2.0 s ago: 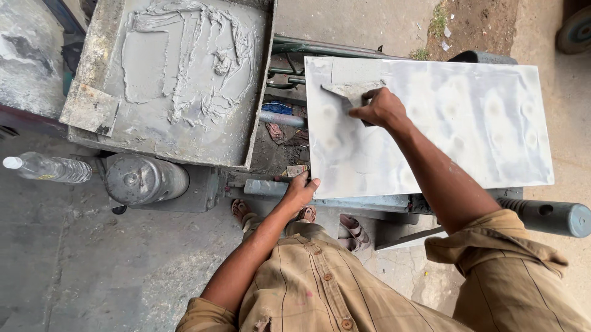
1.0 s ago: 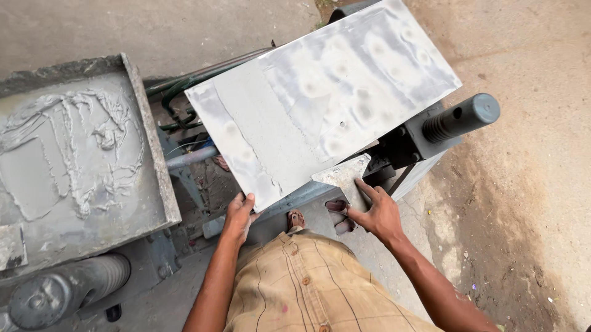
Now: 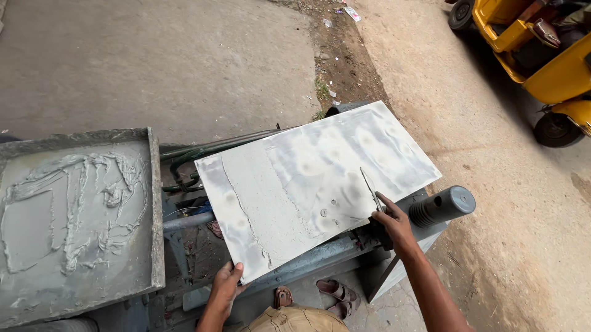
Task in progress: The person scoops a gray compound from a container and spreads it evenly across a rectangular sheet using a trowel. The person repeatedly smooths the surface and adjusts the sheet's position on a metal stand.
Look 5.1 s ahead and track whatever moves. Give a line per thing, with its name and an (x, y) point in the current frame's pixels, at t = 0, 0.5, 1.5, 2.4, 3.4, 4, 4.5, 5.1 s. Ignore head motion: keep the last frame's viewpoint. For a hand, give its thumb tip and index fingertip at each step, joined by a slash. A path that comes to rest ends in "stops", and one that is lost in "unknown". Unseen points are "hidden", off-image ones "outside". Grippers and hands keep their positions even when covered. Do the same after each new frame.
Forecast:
metal putty trowel: (373, 194) (304, 144) (320, 259) (212, 164) (232, 187) (266, 300) (337, 189) (226, 156)
rectangular gray-white metal sheet: (316, 187) (313, 180) (306, 182) (302, 176) (304, 180) (301, 186) (301, 182) (291, 177)
left hand: (241, 259)/(246, 258) (243, 257)/(243, 256) (254, 261)/(254, 258) (252, 258)/(246, 256) (246, 259)/(253, 257) (208, 257)/(244, 253) (225, 260)/(251, 259) (238, 254)/(247, 253)
right hand: (375, 212)/(376, 193) (303, 149)/(318, 152) (324, 277)/(334, 251) (212, 179)/(227, 161) (238, 205)/(246, 183) outside/(275, 294) (331, 203)/(350, 191) (229, 161)/(245, 158)

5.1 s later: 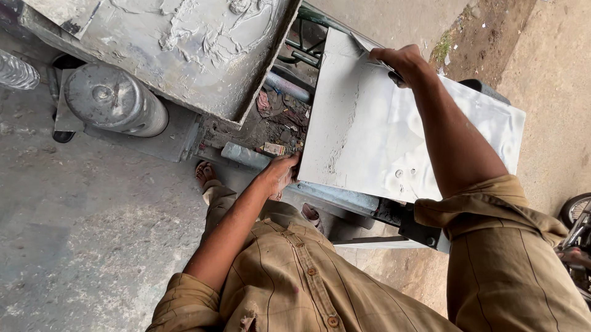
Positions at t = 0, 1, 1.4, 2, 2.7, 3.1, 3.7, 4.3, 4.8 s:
metal putty trowel: (371, 50) (426, 161) (403, 149) (353, 42) (317, 194) (393, 188) (358, 98) (327, 146) (359, 59)
rectangular gray-white metal sheet: (412, 124) (413, 138) (414, 133) (409, 125) (416, 131) (417, 138) (417, 132) stops
left hand: (303, 149)/(309, 154) (302, 157)/(306, 157) (301, 153)/(306, 156) (304, 147)/(308, 154) (280, 130)/(310, 157) (303, 121)/(312, 129) (317, 192)/(295, 197) (249, 177)/(247, 197) (241, 180)/(240, 200)
right hand: (369, 58)/(385, 69) (419, 176)/(430, 177) (393, 170)/(411, 163) (350, 46)/(368, 58) (315, 215)/(328, 198) (385, 200)/(402, 198) (356, 126)/(371, 99) (329, 172)/(343, 145) (364, 69)/(381, 81)

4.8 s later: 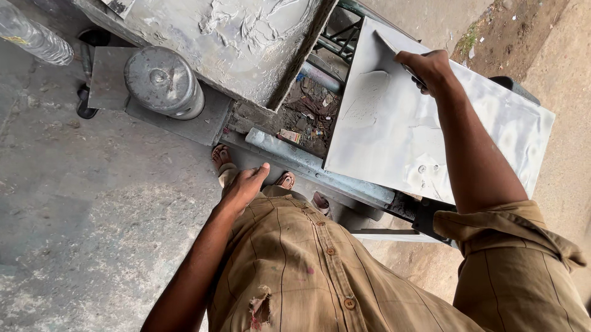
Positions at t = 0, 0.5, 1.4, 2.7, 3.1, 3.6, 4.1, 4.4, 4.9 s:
metal putty trowel: (393, 51) (350, 154) (388, 159) (441, 171) (400, 124) (435, 81) (389, 154) (399, 165) (387, 93)
left hand: (266, 165)/(264, 185) (297, 145)/(290, 165) (332, 146)/(314, 136) (225, 185)/(225, 194) (250, 172)/(247, 177) (243, 192)/(239, 187) (260, 169)/(257, 176) (243, 160)/(242, 169) (240, 175)/(237, 182)
right hand: (398, 61)/(413, 74) (349, 170)/(359, 163) (383, 180)/(397, 163) (447, 182)/(448, 179) (419, 154)/(407, 122) (439, 92)/(448, 98) (390, 172)/(399, 164) (409, 186)/(411, 168) (409, 122)/(394, 90)

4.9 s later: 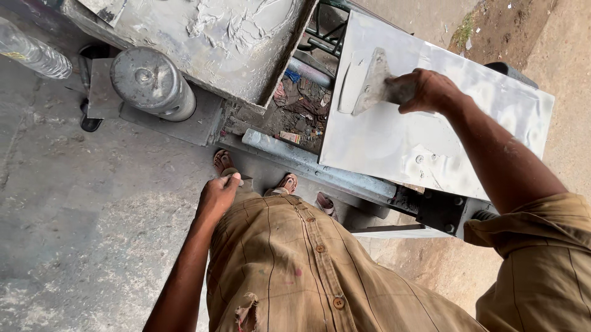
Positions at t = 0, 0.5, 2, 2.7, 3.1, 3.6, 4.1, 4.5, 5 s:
metal putty trowel: (379, 85) (400, 124) (402, 170) (439, 91) (428, 61) (421, 84) (391, 177) (394, 207) (418, 167)
rectangular gray-white metal sheet: (436, 115) (436, 115) (436, 115) (448, 122) (461, 124) (468, 123) (477, 135) stops
left hand: (238, 175)/(236, 183) (251, 175)/(249, 184) (269, 170)/(267, 169) (340, 114)/(320, 122) (330, 159)/(306, 165) (331, 160)/(305, 161) (358, 105)/(356, 132) (405, 126)/(384, 148) (419, 160)/(374, 166)
right hand: (403, 113)/(385, 81) (408, 147)/(408, 128) (412, 188)/(413, 181) (438, 109)/(448, 99) (424, 75)/(438, 68) (414, 105)/(430, 93) (370, 203)/(398, 186) (377, 234)/(401, 212) (401, 201)/(424, 171)

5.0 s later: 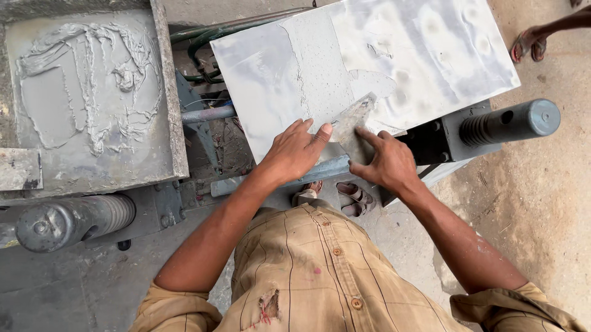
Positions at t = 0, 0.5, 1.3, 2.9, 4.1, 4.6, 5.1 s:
metal putty trowel: (352, 128) (402, 23) (310, 79) (336, 19) (385, 177) (438, 145) (467, 57)
rectangular gray-white metal sheet: (365, 72) (365, 72) (345, 67) (372, 71) hidden (380, 63) (380, 80)
left hand: (328, 130)/(312, 153) (231, 171)/(262, 169) (246, 153)/(269, 151) (251, 155)/(257, 152) unknown
right hand: (355, 169)/(361, 128) (402, 27)/(421, 36) (319, 84)/(343, 80) (334, 36)/(352, 30) (370, 204)/(390, 177) (439, 168)/(419, 151) (467, 72)/(458, 67)

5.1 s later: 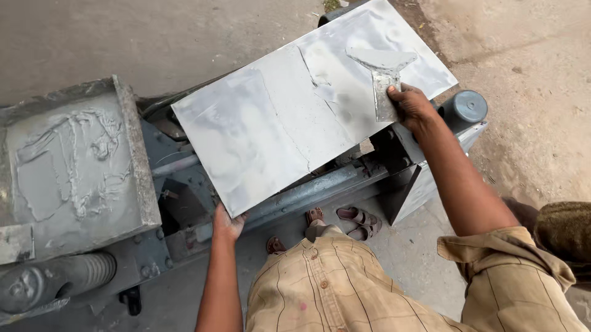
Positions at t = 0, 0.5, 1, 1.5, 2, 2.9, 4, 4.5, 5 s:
metal putty trowel: (383, 72) (411, 50) (357, 36) (250, 63) (304, 131) (307, 54) (367, 139) (362, 134) (353, 47)
rectangular gray-white metal sheet: (314, 109) (306, 96) (294, 101) (283, 103) (286, 108) (295, 102) (301, 111) (300, 102) (301, 99)
left hand: (225, 190)/(235, 187) (217, 185)/(230, 181) (215, 185)/(224, 181) (213, 185)/(223, 181) (216, 186)/(227, 181) (218, 187)/(228, 185) (225, 191)/(235, 187) (222, 187)/(232, 184) (221, 186)/(231, 184)
right hand: (387, 84)/(380, 82) (406, 51)/(405, 54) (358, 48)/(374, 43) (252, 68)/(266, 59) (311, 142)/(320, 129) (308, 71)/(322, 51) (376, 168)/(380, 135) (368, 162)/(378, 132) (353, 61)/(369, 52)

